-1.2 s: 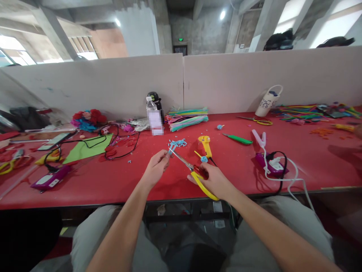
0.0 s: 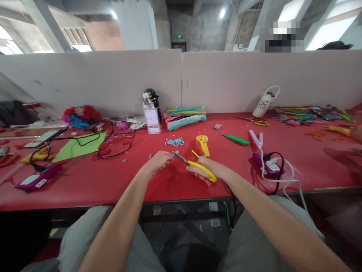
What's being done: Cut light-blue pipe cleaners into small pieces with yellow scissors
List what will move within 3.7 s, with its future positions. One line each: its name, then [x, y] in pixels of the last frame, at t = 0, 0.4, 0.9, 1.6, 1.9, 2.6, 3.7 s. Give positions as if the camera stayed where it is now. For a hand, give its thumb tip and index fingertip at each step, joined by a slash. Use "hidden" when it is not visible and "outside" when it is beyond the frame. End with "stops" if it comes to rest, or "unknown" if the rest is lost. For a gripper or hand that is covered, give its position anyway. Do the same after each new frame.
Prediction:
light-blue pipe cleaners: [158, 167] [154, 175] stops
right hand: [184, 168]/[196, 175] [182, 167]/[195, 173] [184, 167]/[195, 172] [184, 167]/[195, 173] [183, 163]/[195, 173] [189, 169]/[196, 173] [186, 167]/[189, 171]

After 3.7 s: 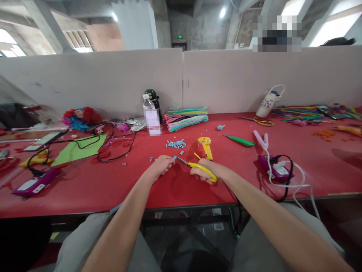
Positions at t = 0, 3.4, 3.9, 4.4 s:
right hand: [188, 171]/[191, 174] [183, 173]/[198, 180] stops

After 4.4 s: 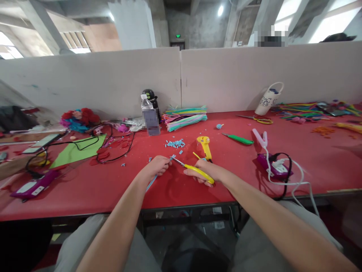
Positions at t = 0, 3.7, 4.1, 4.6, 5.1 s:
yellow-handled scissors: [193, 168] [193, 171] [198, 164] [196, 156] [198, 156]
light-blue pipe cleaners: [153, 181] [154, 185] [156, 186] [164, 199] [163, 198]
left hand: [174, 160]/[171, 165] [174, 158]/[175, 160] [178, 162]/[177, 166] [191, 175]/[187, 160] [184, 172]/[182, 177]
right hand: [182, 174]/[196, 179] [182, 179]/[197, 183] [188, 167]/[198, 177] [184, 170]/[192, 169] [187, 167]/[195, 166]

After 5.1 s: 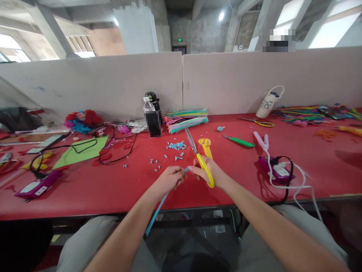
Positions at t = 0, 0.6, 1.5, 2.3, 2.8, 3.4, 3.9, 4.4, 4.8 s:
yellow-handled scissors: [199, 157] [196, 173] [197, 173] [198, 166] [197, 159] [200, 159] [194, 174] [193, 176] [193, 172]
light-blue pipe cleaners: [164, 199] [157, 186] hidden [159, 186] [166, 198] [158, 188] [157, 182] [158, 185] [159, 186]
left hand: [185, 173]/[184, 178] [172, 157]/[171, 162] unknown
right hand: [188, 168]/[196, 168] [189, 178]/[200, 182] [189, 180]/[203, 186] [188, 173]/[198, 181] [185, 171]/[192, 171] [189, 170]/[199, 172] [186, 180]/[199, 184] [186, 181]/[199, 183] [183, 176]/[196, 184]

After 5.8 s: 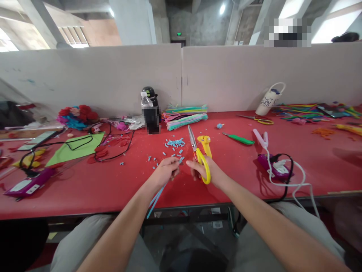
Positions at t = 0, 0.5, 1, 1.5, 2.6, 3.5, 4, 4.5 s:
yellow-handled scissors: [198, 153] [198, 152] [199, 152] [196, 170] [191, 175] [191, 171] [197, 158] [198, 153]
light-blue pipe cleaners: [161, 190] [164, 197] [162, 194] [155, 181] [156, 179] [155, 180] [163, 173] [173, 183]
left hand: [182, 162]/[182, 164] [189, 171]/[186, 173] [184, 167]/[181, 174] [170, 157]/[169, 161] [172, 158]/[171, 163] [175, 159]/[172, 162] [179, 160]/[180, 162] [188, 173]/[190, 168]
right hand: [184, 163]/[194, 171] [187, 167]/[193, 165] [187, 165]/[195, 164] [187, 180]/[196, 179] [184, 181]/[195, 184] [188, 178]/[196, 182] [185, 166]/[195, 174] [184, 166]/[193, 166]

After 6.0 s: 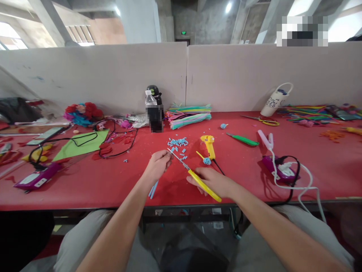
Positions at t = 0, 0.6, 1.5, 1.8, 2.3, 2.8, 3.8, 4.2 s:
yellow-handled scissors: [194, 175] [192, 172] [193, 169] [200, 157] [199, 157] [202, 153] [192, 174] [192, 174]
light-blue pipe cleaners: [158, 178] [158, 181] [160, 178] [164, 184] [169, 196] [175, 187] [158, 168] [159, 171]
left hand: [172, 157]/[172, 160] [174, 159]/[172, 163] [178, 158]/[174, 163] [184, 165]/[183, 169] [194, 175]/[196, 170] [191, 174]/[191, 179] [168, 152]/[166, 158] [170, 155]/[169, 161]
right hand: [188, 180]/[196, 184] [186, 178]/[200, 184] [188, 175]/[197, 181] [188, 168]/[199, 175] [188, 170]/[195, 170] [190, 166]/[198, 167] [186, 182]/[197, 184] [186, 181]/[196, 183]

